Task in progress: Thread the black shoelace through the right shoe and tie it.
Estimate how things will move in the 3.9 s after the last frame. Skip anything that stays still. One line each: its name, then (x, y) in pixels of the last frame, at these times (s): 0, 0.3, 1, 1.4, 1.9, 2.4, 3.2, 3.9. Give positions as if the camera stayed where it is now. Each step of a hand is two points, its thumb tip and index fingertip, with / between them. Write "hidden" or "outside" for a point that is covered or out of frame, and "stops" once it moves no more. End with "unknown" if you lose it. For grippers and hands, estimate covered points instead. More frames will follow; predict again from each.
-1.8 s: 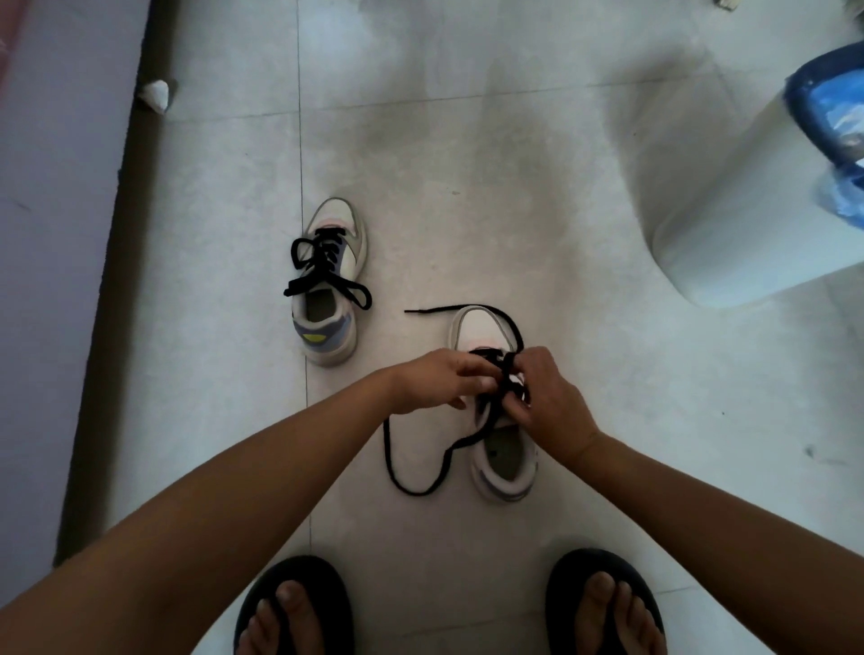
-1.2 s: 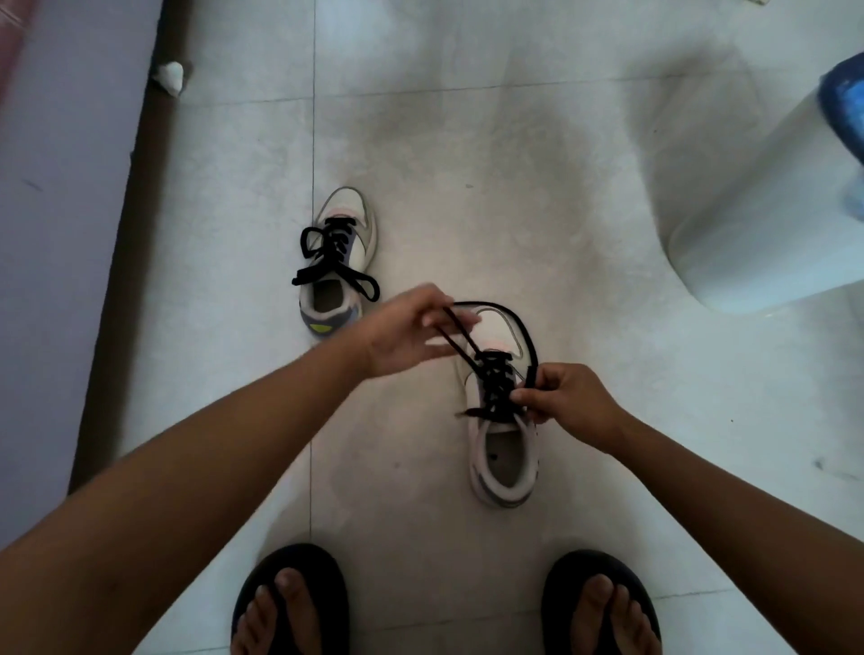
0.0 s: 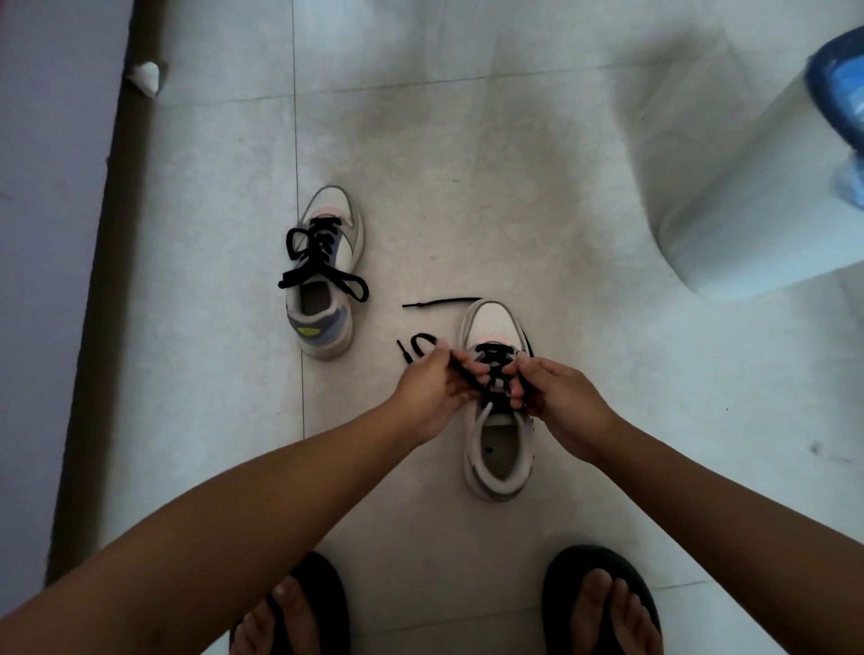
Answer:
left hand: (446, 345)/(462, 362) (445, 324)/(461, 347) (456, 453)/(444, 458) (488, 385)/(512, 357) (492, 381)/(499, 349) (437, 334)/(435, 335) (379, 327)/(387, 318) (457, 272)/(447, 295)
right hand: (517, 356)/(502, 375) (482, 376)/(479, 394) (497, 401)/(492, 388) (506, 402)/(497, 392) (512, 375)/(516, 368) (525, 385)/(528, 399) (543, 401)/(543, 426) (537, 366)/(521, 361)

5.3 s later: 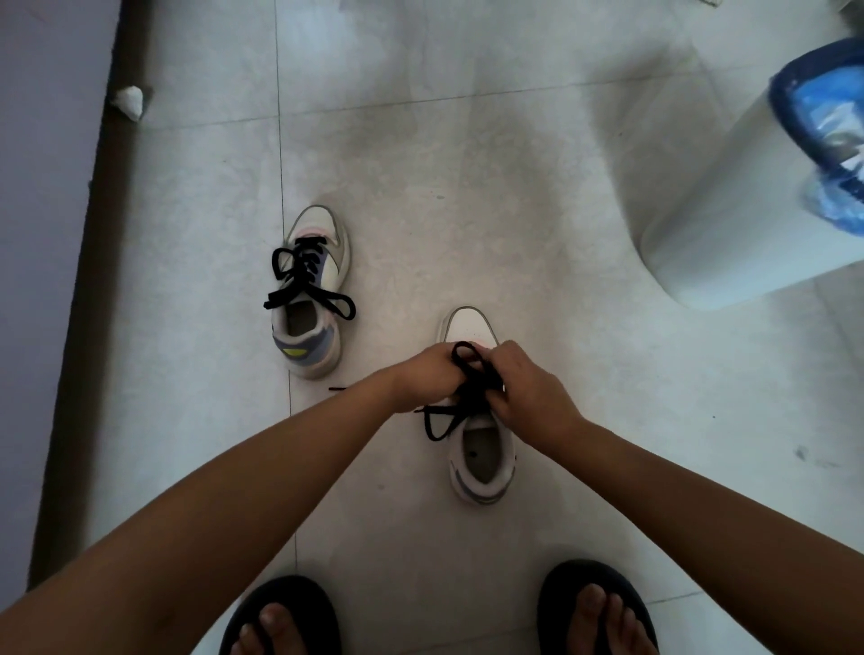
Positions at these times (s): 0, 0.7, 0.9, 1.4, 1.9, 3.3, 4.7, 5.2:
white sneaker with black laces: (477, 406) (475, 406) (473, 401) (472, 402) (472, 402) (424, 367) (423, 380) (422, 380)
white sneaker with black laces: (311, 292) (311, 292) (311, 292) (311, 292) (311, 292) (368, 372) (384, 395) (385, 393)
black shoelace: (471, 386) (472, 388) (473, 386) (469, 387) (464, 384) (373, 353) stops
left hand: (473, 373)/(495, 372) (444, 356)/(442, 350) (453, 349)/(452, 348) (411, 319)/(408, 317) (382, 320)/(385, 320) (349, 327)/(352, 319) (367, 330)/(365, 333) (360, 348)/(365, 346)
right hand: (490, 387)/(479, 355) (502, 404)/(501, 414) (502, 410)/(500, 420) (510, 423)/(509, 435) (545, 427)/(539, 440) (454, 339)/(450, 323) (436, 320)/(438, 325) (447, 331)/(444, 325)

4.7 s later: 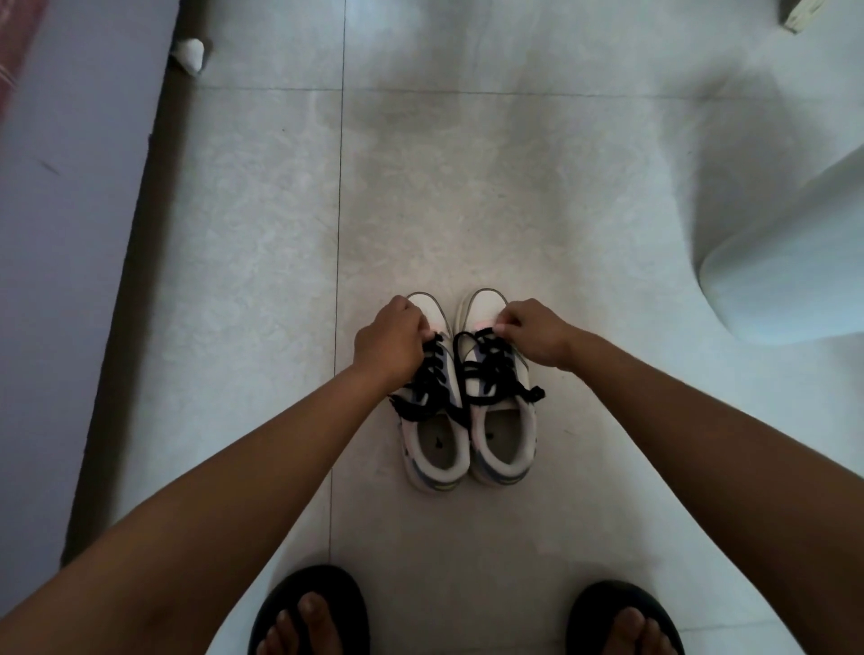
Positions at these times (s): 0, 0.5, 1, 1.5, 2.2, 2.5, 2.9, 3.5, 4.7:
white sneaker with black laces: (433, 393) (436, 392) (430, 396) (427, 397) (427, 401) (425, 401) (424, 405) (421, 405) (417, 420)
left hand: (424, 326)/(420, 328) (417, 343)/(420, 341) (411, 352)/(411, 354) (425, 369)/(421, 365) (416, 363)/(415, 370) (414, 373)/(418, 361) (420, 375)/(431, 363) (407, 424)/(415, 407) (419, 392)/(406, 406)
right hand: (496, 323)/(496, 328) (505, 336)/(499, 329) (508, 341)/(510, 339) (436, 356)/(430, 353) (450, 398)/(450, 390) (442, 368)/(443, 367) (441, 378)/(425, 365) (449, 390)/(441, 379) (435, 391)/(452, 407)

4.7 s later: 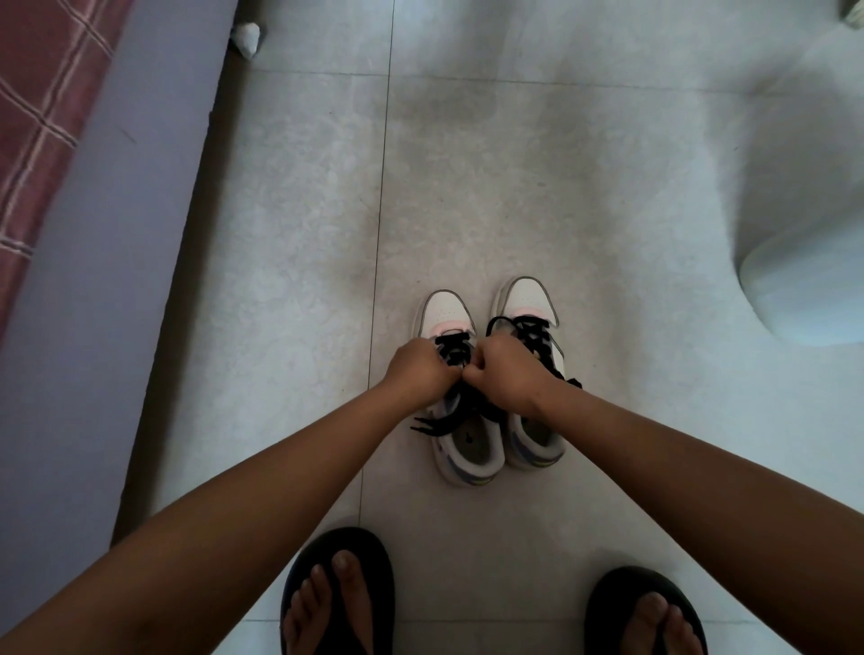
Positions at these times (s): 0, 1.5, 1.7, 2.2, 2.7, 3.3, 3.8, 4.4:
white sneaker with black laces: (537, 357) (537, 357) (537, 357) (537, 357) (537, 357) (542, 378) (554, 376) (551, 379)
white sneaker with black laces: (458, 389) (463, 393) (464, 396) (467, 397) (466, 383) (487, 365) stops
black shoelace: (533, 338) (533, 338) (533, 338) (533, 338) (533, 338) (542, 361) (553, 353) (554, 360)
left hand: (454, 368)/(442, 380) (459, 378)/(447, 388) (458, 379)/(445, 400) (462, 376)/(449, 388) (452, 366)/(449, 372) (515, 344)/(528, 324) (547, 387)/(528, 382) (527, 371)/(525, 353)
right hand: (469, 369)/(487, 384) (469, 377)/(474, 388) (467, 385)/(474, 396) (468, 381)/(478, 389) (472, 364)/(477, 375) (548, 358)/(553, 358) (545, 351)/(550, 349) (558, 392)/(553, 367)

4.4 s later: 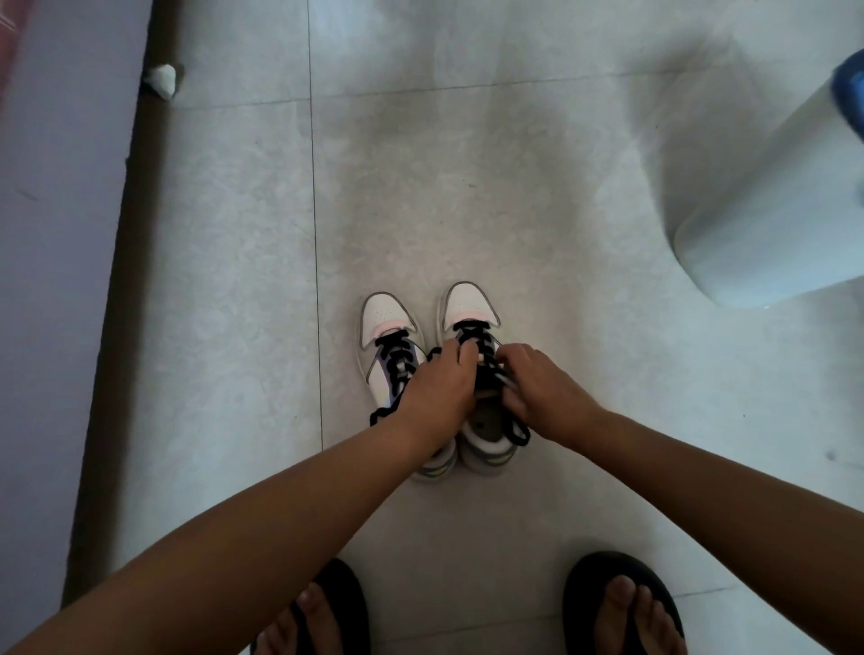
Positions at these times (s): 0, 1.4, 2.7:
left hand: (470, 372)/(468, 354) (476, 360)/(467, 359) (483, 377)/(468, 386)
right hand: (504, 388)/(497, 364) (488, 367)/(500, 379) (493, 389)/(507, 392)

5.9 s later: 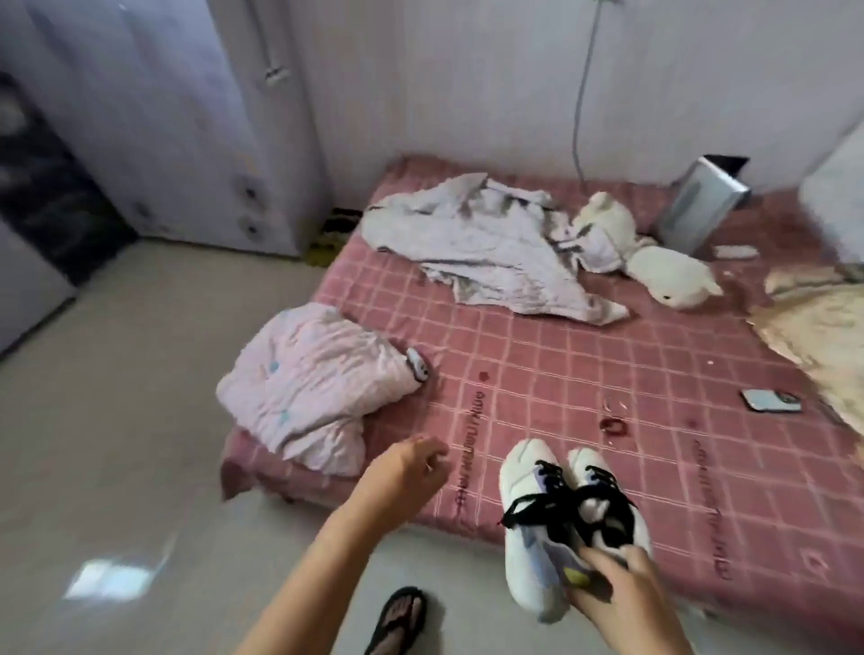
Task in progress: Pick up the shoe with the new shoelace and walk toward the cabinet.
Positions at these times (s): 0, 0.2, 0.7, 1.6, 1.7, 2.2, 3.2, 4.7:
white sneaker with black laces: (609, 516) (506, 527) (80, 566) outside outside outside (40, 146) hidden
white sneaker with black laces: (537, 531) (458, 578) outside outside outside outside (39, 170) hidden
left hand: (438, 465)/(438, 458) (305, 549)/(306, 555) outside outside outside outside outside unknown
right hand: (572, 630)/(564, 565) (492, 644)/(476, 588) outside/(66, 627) outside outside outside (37, 159)/(33, 160) unknown

